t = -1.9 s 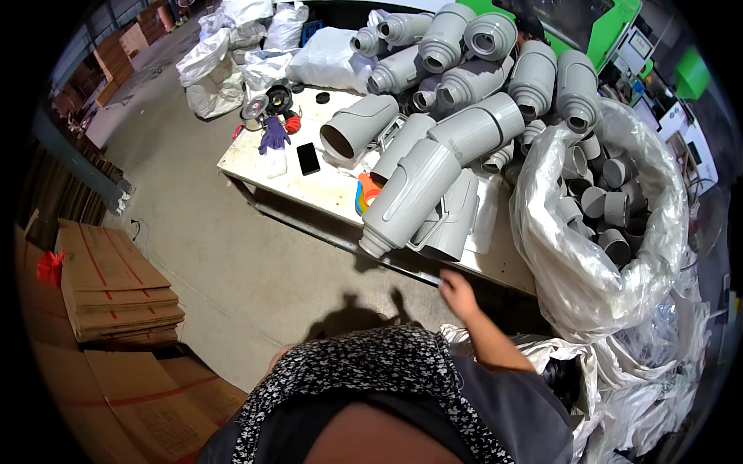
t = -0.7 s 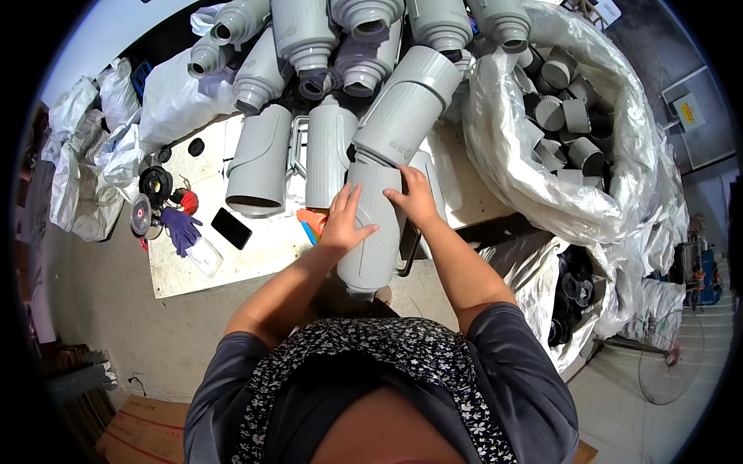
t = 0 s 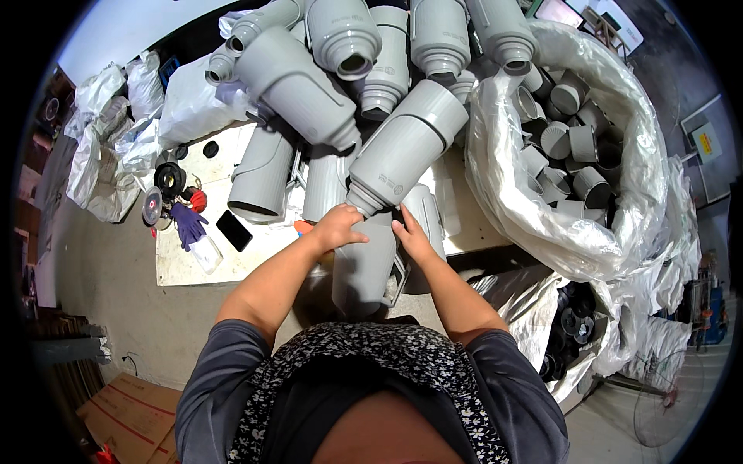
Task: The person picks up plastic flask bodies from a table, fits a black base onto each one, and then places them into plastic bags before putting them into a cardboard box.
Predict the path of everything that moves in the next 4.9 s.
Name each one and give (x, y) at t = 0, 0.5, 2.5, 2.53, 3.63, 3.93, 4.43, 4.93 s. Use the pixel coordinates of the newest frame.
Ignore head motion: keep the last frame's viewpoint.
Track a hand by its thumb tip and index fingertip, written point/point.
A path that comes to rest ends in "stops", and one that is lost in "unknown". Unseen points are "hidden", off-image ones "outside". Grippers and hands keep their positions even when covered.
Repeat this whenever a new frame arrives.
grey plastic flask body: (362, 262) (358, 265) (345, 281) (343, 280) (331, 290) (278, 316) (201, 280) (195, 185)
grey plastic flask body: (424, 226) (415, 222) (421, 247) (420, 247) (444, 285) (448, 282) stops
left hand: (365, 242)/(359, 224) (350, 232)/(341, 220) (326, 269)/(318, 268) (322, 270)/(315, 270) (253, 288)/(262, 287) (205, 337)/(213, 329) (186, 333)/(193, 323) (191, 216)/(202, 214)
right hand: (394, 223)/(402, 204) (401, 230)/(413, 210) (443, 284)/(437, 288) (443, 284)/(437, 288) (491, 296)/(482, 291) (498, 290)/(487, 287) stops

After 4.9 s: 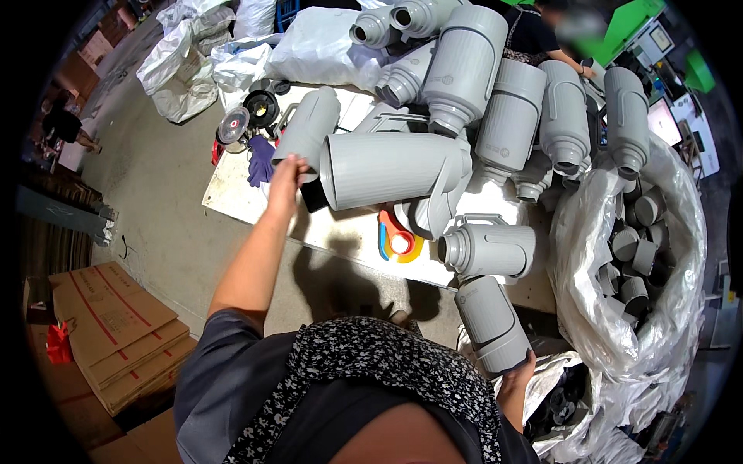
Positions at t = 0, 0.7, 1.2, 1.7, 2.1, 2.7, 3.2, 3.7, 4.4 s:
grey plastic flask body: (308, 130) (299, 149) (299, 149) (299, 149) (299, 149) hidden hidden hidden hidden
grey plastic flask body: (491, 324) (497, 319) (493, 322) (493, 322) (493, 323) (496, 310) (496, 306) (497, 308) (499, 311)
grey plastic flask body: (392, 169) (315, 173) (319, 104) stops
grey plastic flask body: (463, 67) (463, 67) (463, 67) (414, 169) (412, 184) (347, 187) (298, 162) (312, 160) (348, 135)
left hand: (291, 159)/(301, 162) (244, 202)/(247, 197) (345, 192)/(331, 186) (391, 205)/(375, 174) (446, 148)/(448, 120) (293, 150)/(293, 153) (215, 173)/(225, 166) (232, 187)/(242, 181) (302, 154)/(312, 149)
right hand: (533, 348)/(523, 340) (541, 338)/(531, 332) (536, 347)/(528, 339) (533, 345)/(527, 341) (535, 345)/(526, 339) (539, 322)/(527, 319) (541, 308)/(528, 307) unknown

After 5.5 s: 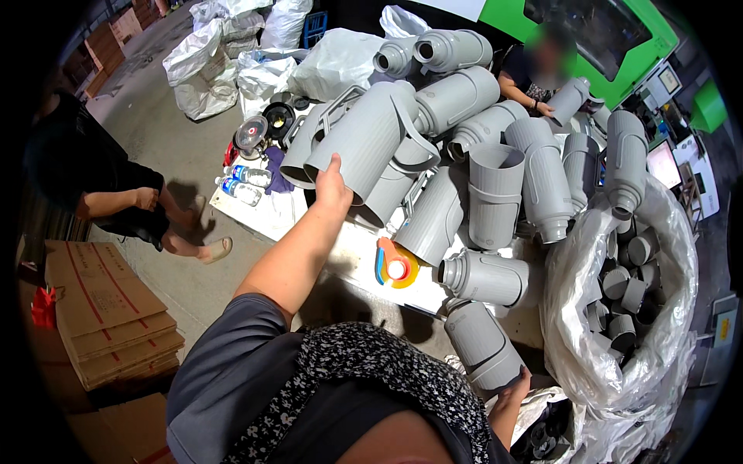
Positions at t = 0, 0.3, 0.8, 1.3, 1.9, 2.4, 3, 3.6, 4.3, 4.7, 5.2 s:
grey plastic flask body: (483, 345) (483, 346) (482, 348) (482, 352) (485, 350) (485, 344) (485, 345) (485, 346) (482, 342) (479, 329) (486, 343)
grey plastic flask body: (306, 142) (306, 142) (308, 133) (307, 127) (352, 141) stops
grey plastic flask body: (363, 139) (363, 141) (364, 147) (364, 147) (364, 147) (335, 153) (285, 119) (305, 120) (312, 124) (332, 124) (318, 123)
left hand: (335, 152)/(333, 151) (331, 170)/(341, 172) (313, 154)/(309, 148) (337, 135)/(336, 135) (292, 201)/(297, 201) (324, 189)/(325, 183) (259, 148)/(260, 142) (298, 147)/(295, 144) (315, 147)/(313, 150) (307, 133)/(308, 132) (295, 135)/(293, 136)
right hand: (524, 366)/(517, 362) (525, 366)/(518, 360) (524, 370)/(517, 363) (527, 375)/(519, 368) (532, 372)/(523, 367) (533, 364)/(525, 360) (532, 360)/(524, 358) (530, 365)/(523, 361) (529, 355)/(520, 356) (529, 333)/(520, 334) (537, 355)/(528, 353)

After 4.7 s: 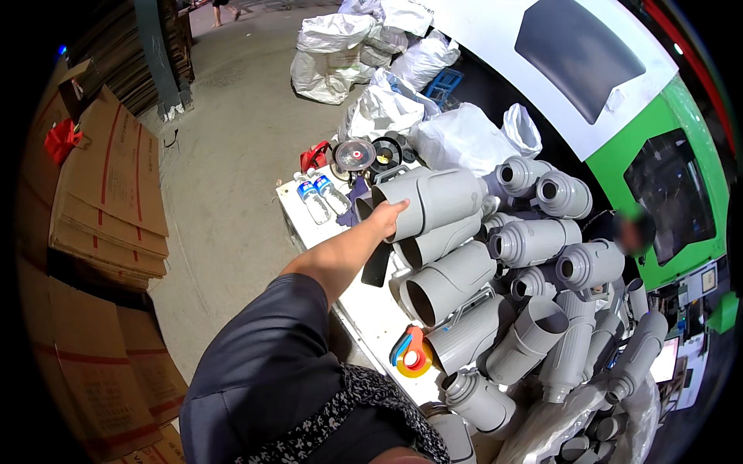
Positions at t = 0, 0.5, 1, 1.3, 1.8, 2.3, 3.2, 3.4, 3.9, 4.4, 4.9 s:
grey plastic flask body: (450, 437) (449, 450) (471, 455) (504, 330) (477, 240) (461, 219) stops
grey plastic flask body: (430, 202) (418, 192) (415, 193) (415, 193) (424, 196) (419, 184) (444, 202) (444, 202) (444, 202) (444, 202) hidden
grey plastic flask body: (527, 340) (527, 340) (527, 340) (527, 340) (527, 340) (527, 340) (527, 340) (528, 337) (522, 315) (456, 154) (444, 168)
grey plastic flask body: (569, 347) (569, 347) (569, 347) (569, 347) (569, 347) (569, 347) (569, 347) (567, 340) (554, 347) (552, 346) (555, 358)
left hand: (409, 201)/(408, 198) (398, 195)/(392, 191) (376, 225)/(361, 216) (360, 263)/(355, 253) (387, 213)/(374, 205) (393, 211)/(391, 211) (491, 304)/(502, 279) (537, 331)/(546, 309) (509, 289)/(507, 282) (427, 187)/(414, 195) (412, 216)/(400, 212)
right hand: (490, 457)/(481, 454) outside outside (508, 405)/(503, 390) (464, 276)/(456, 260) (458, 262)/(452, 248) (527, 417)/(526, 417) (553, 393)/(550, 399) (554, 398)/(550, 398) (560, 399)/(556, 399) (561, 415)/(558, 417)

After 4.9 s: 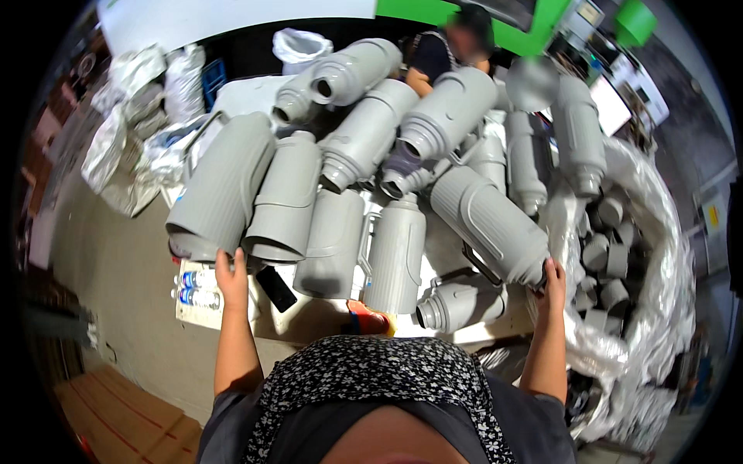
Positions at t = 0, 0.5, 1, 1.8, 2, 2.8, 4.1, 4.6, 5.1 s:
grey plastic flask body: (491, 225) (502, 255) (484, 282) (315, 232) (319, 232) (468, 129) (571, 400) stops
grey plastic flask body: (447, 113) (447, 113) (447, 113) (482, 269) (499, 268) (598, 325) (566, 439) stops
grey plastic flask body: (462, 303) (462, 303) (462, 303) (462, 303) (462, 303) (462, 303) (484, 306) (466, 309) (468, 329)
left hand: (240, 250)/(232, 256) (239, 274)/(213, 260) (393, 284)/(384, 239) (230, 314)/(229, 295) (234, 307)/(236, 289) (346, 176)/(377, 168) (454, 319)/(452, 315) (374, 308)/(379, 319) (386, 297)/(388, 296)
right hand: (552, 262)/(552, 261) (565, 299)/(561, 295) (565, 323)/(560, 312) (483, 253)/(485, 239) (523, 279)/(534, 265) (592, 410)/(590, 396) (552, 397)/(550, 395) (526, 303)/(527, 301) (513, 336)/(507, 335)

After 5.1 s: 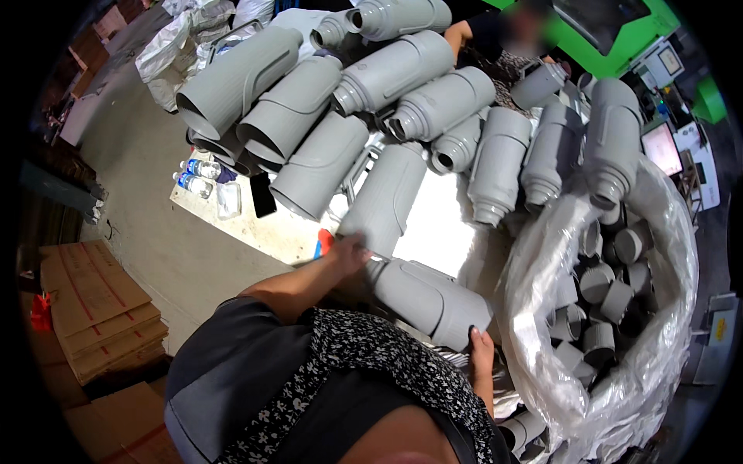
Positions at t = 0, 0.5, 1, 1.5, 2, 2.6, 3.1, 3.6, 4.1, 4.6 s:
grey plastic flask body: (430, 303) (441, 362) outside outside (528, 457) (528, 457) hidden hidden hidden hidden
grey plastic flask body: (384, 200) (374, 229) (477, 417) (550, 463) (548, 442) (539, 428) hidden hidden hidden hidden
left hand: (358, 233)/(362, 235) (303, 270)/(319, 266) (386, 388)/(412, 371) (534, 442)/(534, 436) (523, 431)/(512, 428) (364, 268)/(367, 270) (287, 307)/(288, 306) (266, 369)/(265, 367) (187, 411)/(188, 409) unknown
right hand: (474, 331)/(469, 328) (452, 386)/(443, 392) outside outside (427, 457)/(426, 454) (444, 355)/(446, 347) (391, 285)/(391, 278) (357, 259)/(356, 253) (227, 312)/(228, 315) (116, 346)/(116, 341)

